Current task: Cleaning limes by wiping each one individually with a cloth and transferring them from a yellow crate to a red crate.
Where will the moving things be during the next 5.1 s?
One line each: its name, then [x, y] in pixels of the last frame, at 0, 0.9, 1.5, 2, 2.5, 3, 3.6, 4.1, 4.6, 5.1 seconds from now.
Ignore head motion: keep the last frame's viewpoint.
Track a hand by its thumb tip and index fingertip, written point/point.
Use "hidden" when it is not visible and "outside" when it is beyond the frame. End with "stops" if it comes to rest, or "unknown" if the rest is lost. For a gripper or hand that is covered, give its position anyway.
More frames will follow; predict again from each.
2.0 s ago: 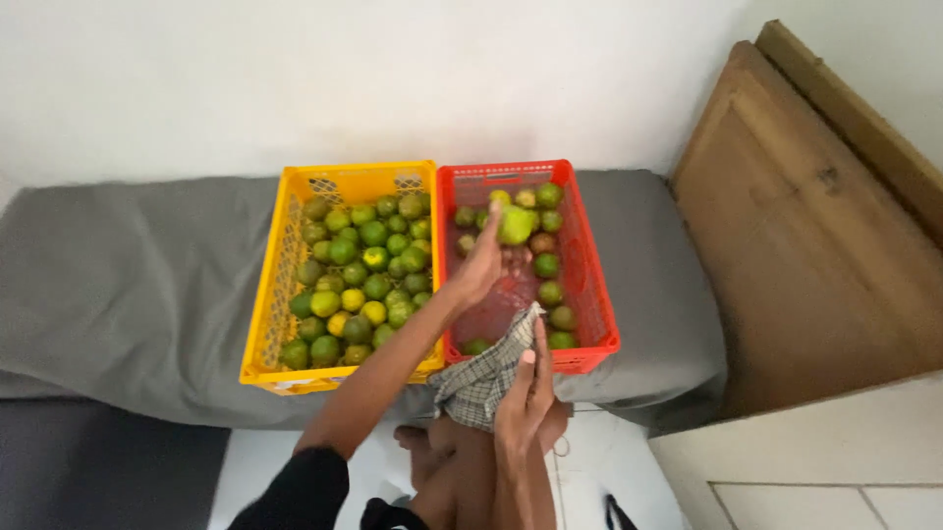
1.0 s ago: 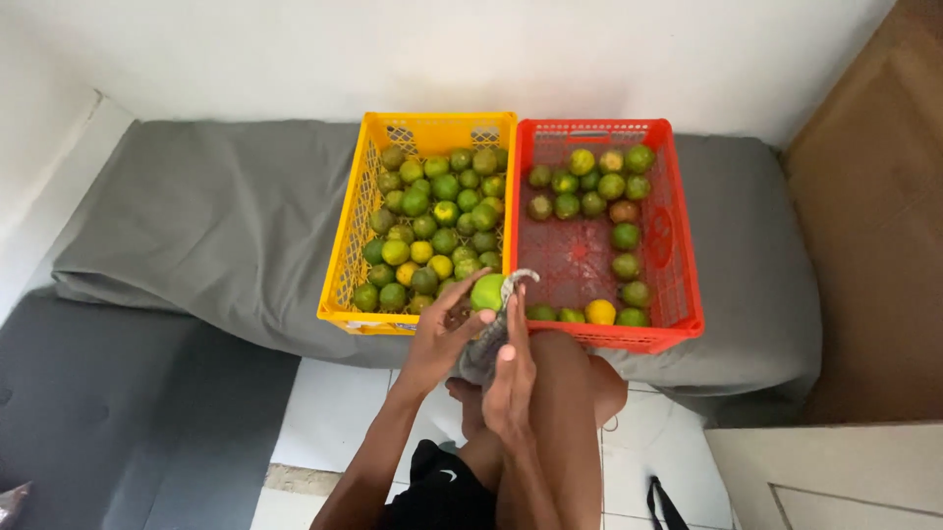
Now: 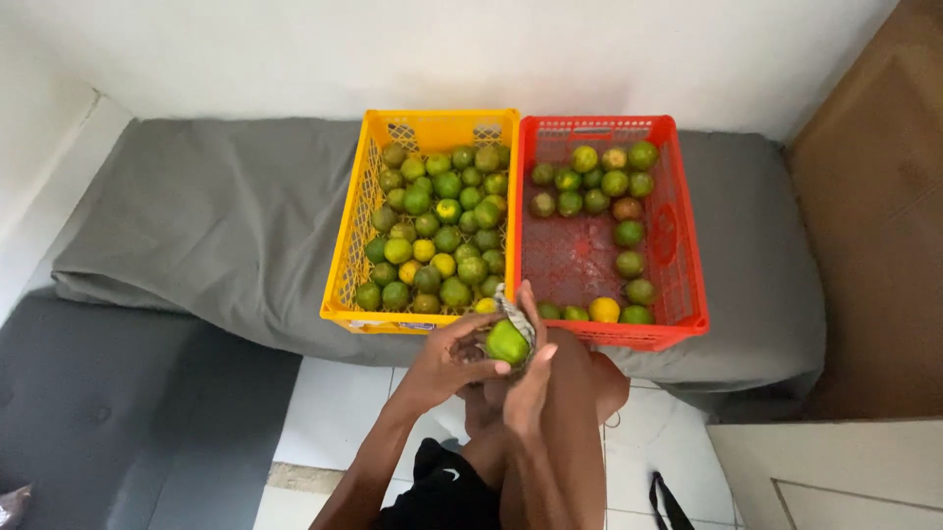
large green lime: [507, 343] [510, 318] [495, 308] [484, 306] [483, 329] [473, 333] [490, 323] [465, 318] [474, 335] [483, 334]
checkered cloth: [516, 327] [520, 312] [499, 339] [488, 345] [492, 322] [478, 321] [494, 340] [473, 318] [481, 325] [490, 340]
left hand: [510, 367]/[504, 313] [509, 349]/[507, 297] [501, 338]/[485, 287] [495, 332]/[476, 280] [493, 351]/[484, 299] [486, 359]/[477, 307] [493, 356]/[493, 296] [467, 348]/[467, 297] [475, 367]/[471, 311] [488, 360]/[478, 312]
right hand: [543, 351]/[527, 290] [526, 346]/[534, 302] [527, 338]/[515, 297] [518, 332]/[505, 302] [507, 344]/[494, 293] [500, 341]/[489, 295] [515, 332]/[508, 296] [476, 338]/[487, 293] [492, 340]/[488, 303] [512, 339]/[500, 296]

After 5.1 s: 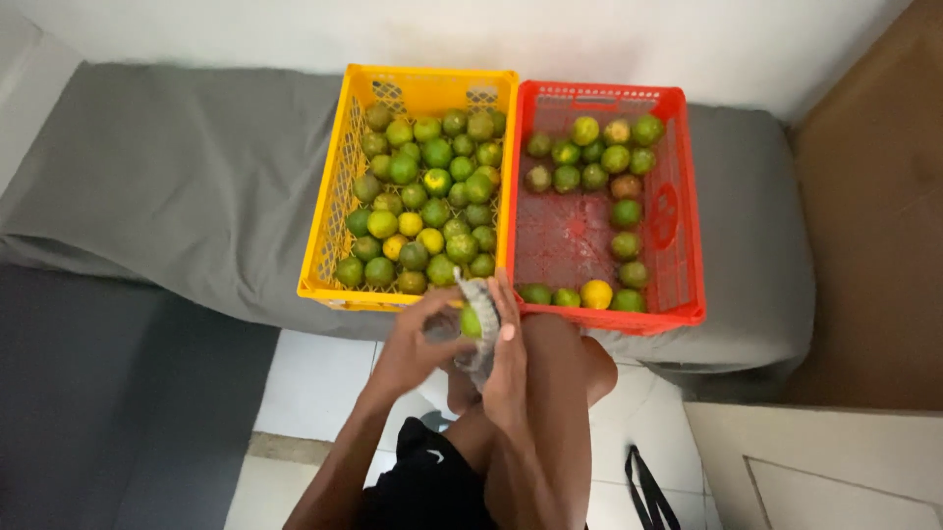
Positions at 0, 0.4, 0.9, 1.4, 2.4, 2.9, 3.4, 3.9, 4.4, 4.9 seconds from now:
large green lime: [473, 319] [497, 339] [481, 297] [486, 304] [496, 334] [477, 296] [484, 304] [499, 331] [495, 331] [508, 330]
checkered cloth: [482, 327] [502, 349] [484, 326] [489, 327] [494, 328] [471, 330] [476, 337] [484, 354] [489, 360] [496, 349]
left hand: [477, 345]/[468, 295] [503, 370]/[490, 322] [484, 323]/[474, 271] [478, 332]/[473, 280] [495, 364]/[484, 315] [481, 320]/[470, 267] [483, 314]/[476, 268] [498, 353]/[501, 299] [501, 361]/[503, 294] [508, 359]/[512, 303]
right hand: [506, 328]/[492, 280] [536, 322]/[508, 280] [514, 311]/[510, 269] [500, 312]/[509, 268] [536, 290]/[505, 263] [492, 318]/[496, 282] [514, 303]/[489, 294] [537, 301]/[493, 293] [538, 310]/[492, 297] [538, 328]/[523, 286]

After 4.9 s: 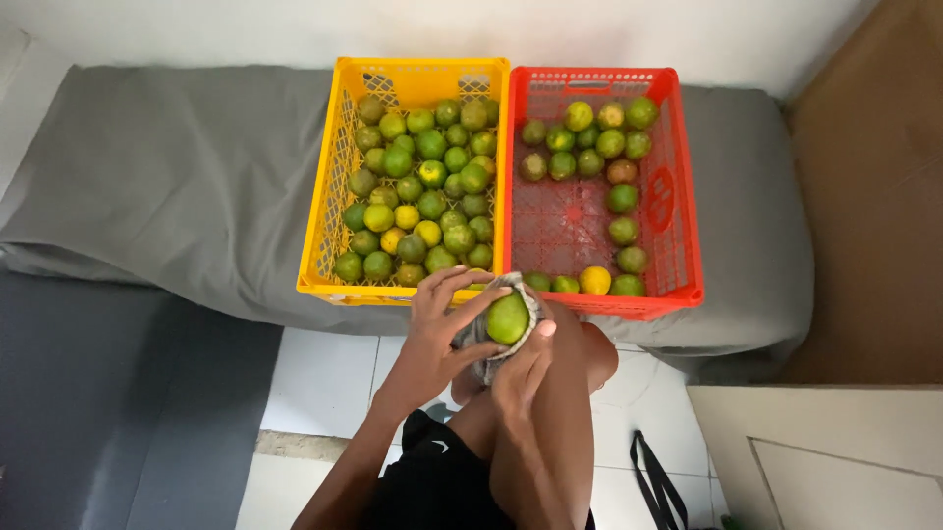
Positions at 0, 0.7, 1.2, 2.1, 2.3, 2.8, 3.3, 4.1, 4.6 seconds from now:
large green lime: [507, 317] [481, 299] [487, 328] [482, 298] [485, 314] [484, 315] [488, 297] [481, 305] [462, 283]
checkered cloth: [495, 336] [489, 310] [492, 319] [492, 318] [500, 303] [491, 312] [491, 322] [490, 314] [475, 304]
left hand: [508, 345]/[510, 289] [476, 327]/[488, 280] [485, 343]/[485, 283] [489, 326]/[483, 273] [490, 335]/[495, 281] [490, 339]/[491, 282] [493, 321]/[486, 269] [481, 329]/[484, 278] [461, 307]/[457, 248]
right hand: [536, 313]/[521, 273] [497, 316]/[512, 278] [519, 300]/[504, 268] [515, 305]/[511, 262] [512, 321]/[513, 273] [516, 319]/[508, 281] [521, 304]/[518, 265] [506, 320]/[498, 274] [477, 335]/[484, 275]

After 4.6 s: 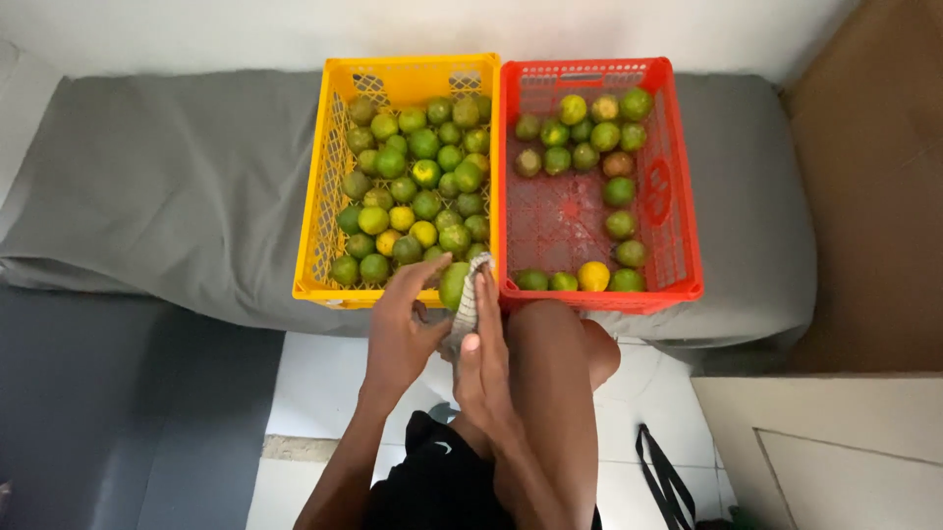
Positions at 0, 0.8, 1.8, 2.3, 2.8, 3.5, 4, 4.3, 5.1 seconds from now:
large green lime: [457, 286] [468, 312] [476, 310] [473, 291] [491, 315] [480, 317] [496, 329] [492, 318] [473, 331]
checkered cloth: [470, 306] [484, 293] [473, 335] [466, 334] [472, 349] [475, 334] [476, 360] [482, 349] [474, 333]
left hand: [457, 310]/[451, 250] [475, 332]/[467, 285] [485, 337]/[469, 283] [477, 312]/[461, 268] [491, 337]/[489, 288] [496, 346]/[488, 290] [504, 366]/[501, 299] [499, 340]/[499, 296] [485, 364]/[479, 304]
right hand: [472, 338]/[478, 277] [483, 319]/[471, 276] [511, 314]/[490, 279] [497, 314]/[501, 281] [513, 293]/[476, 293] [518, 297]/[483, 278] [527, 296]/[488, 290] [538, 287]/[501, 297] [498, 318]/[483, 295]

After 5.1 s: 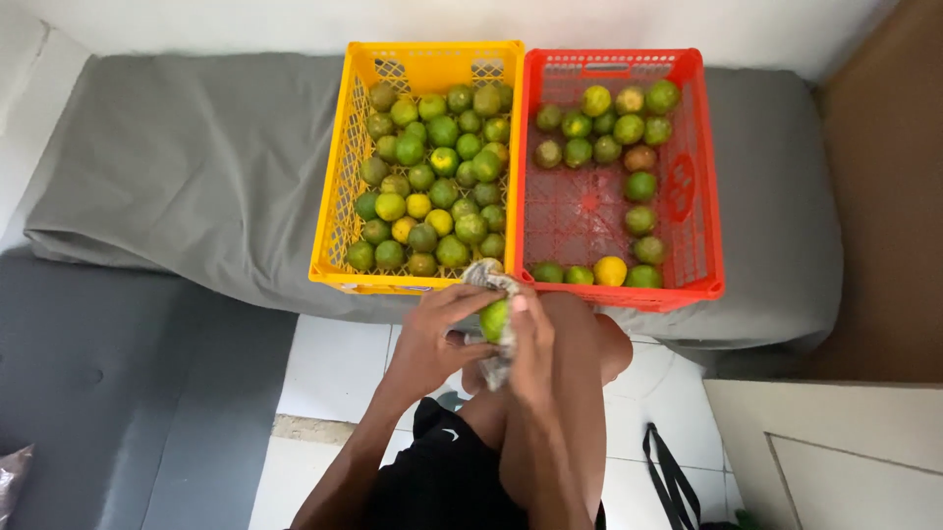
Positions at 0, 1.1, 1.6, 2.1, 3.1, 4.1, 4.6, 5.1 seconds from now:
large green lime: [497, 319] [516, 301] [500, 277] [444, 201] [453, 200] stops
yellow lime: [610, 271] [610, 271] [610, 271] [610, 271] [624, 274] [513, 269] [506, 320] [485, 324]
checkered cloth: [494, 321] [508, 322] [498, 323] [500, 315] [531, 344] [520, 311] [525, 290] [483, 300]
left hand: [503, 353]/[500, 292] [525, 322]/[512, 275] [512, 300]/[490, 256] [447, 227]/[446, 186] [607, 286]/[605, 255] [505, 301]/[504, 236] [504, 350]/[497, 296] [483, 337]/[479, 294]
right hand: [519, 307]/[504, 283] [562, 304]/[547, 276] [553, 296]/[528, 271] [561, 295]/[523, 277] [595, 326]/[539, 308] [530, 338]/[533, 294] [498, 343]/[519, 282] [470, 345]/[473, 299]

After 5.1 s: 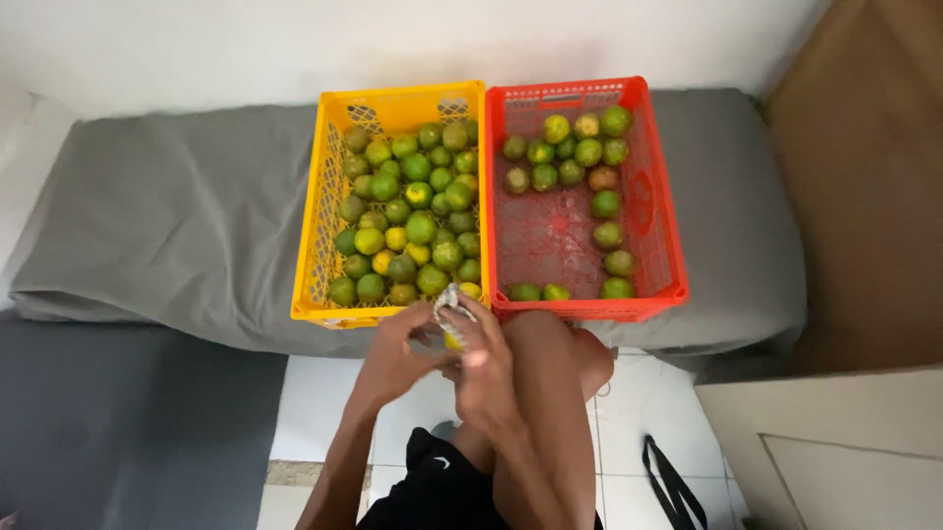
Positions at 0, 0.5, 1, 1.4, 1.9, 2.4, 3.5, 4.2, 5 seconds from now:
yellow lime: [454, 336] [444, 292] [445, 302] [445, 310] [445, 320] [442, 297] [427, 303] [433, 307] [443, 312]
checkered cloth: [451, 314] [464, 321] [453, 341] [459, 337] [461, 331] [453, 349] [446, 324] [452, 329] [455, 353]
left hand: [459, 351]/[452, 310] [453, 323]/[439, 277] [458, 376]/[456, 325] [467, 371]/[459, 317] [457, 344]/[449, 298] [457, 322]/[435, 274] [438, 329]/[429, 281] [443, 333]/[429, 289] [450, 334]/[440, 291]
right hand: [440, 357]/[442, 313] [459, 359]/[470, 300] [477, 351]/[455, 296] [502, 345]/[478, 289] [492, 329]/[459, 288] [470, 328]/[475, 298] [450, 306]/[452, 276] [452, 317]/[468, 284] [481, 322]/[486, 307]

